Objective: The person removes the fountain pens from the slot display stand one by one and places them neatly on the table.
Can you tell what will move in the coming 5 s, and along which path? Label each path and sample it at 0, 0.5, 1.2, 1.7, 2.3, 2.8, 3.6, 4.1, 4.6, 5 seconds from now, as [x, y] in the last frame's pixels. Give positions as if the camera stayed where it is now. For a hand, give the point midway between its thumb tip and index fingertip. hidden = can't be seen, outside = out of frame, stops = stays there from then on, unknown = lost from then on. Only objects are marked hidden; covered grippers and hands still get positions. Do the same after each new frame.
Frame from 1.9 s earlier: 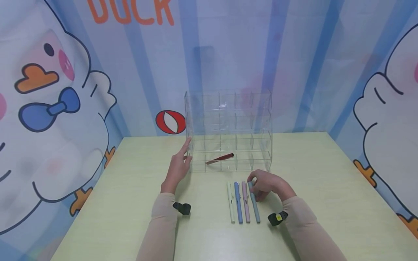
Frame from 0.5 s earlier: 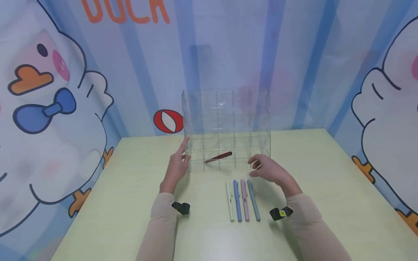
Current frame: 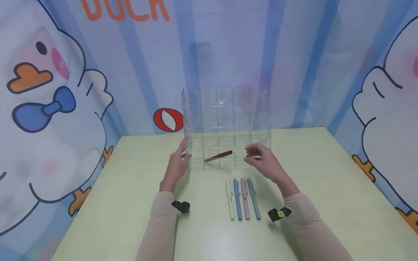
dark red fountain pen: [219, 156] [219, 156] [219, 156] [219, 156] [219, 156] [219, 156] [219, 156] [222, 150] [231, 145] [235, 146]
right hand: [242, 152] [237, 147] [233, 145] [228, 144] [223, 145] [221, 147] [222, 147] [226, 141] [237, 135] [241, 136]

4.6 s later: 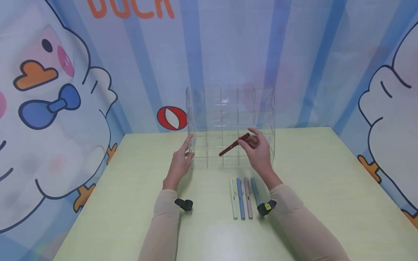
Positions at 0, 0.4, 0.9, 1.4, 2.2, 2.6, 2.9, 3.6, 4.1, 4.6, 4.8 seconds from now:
dark red fountain pen: [234, 144] [239, 145] [251, 143] [262, 145] [265, 164] [269, 172] [271, 176] [269, 188] [266, 194] [264, 196] [263, 197]
right hand: [240, 134] [244, 135] [255, 131] [264, 128] [259, 143] [260, 152] [260, 156] [260, 167] [257, 174] [255, 177] [255, 177]

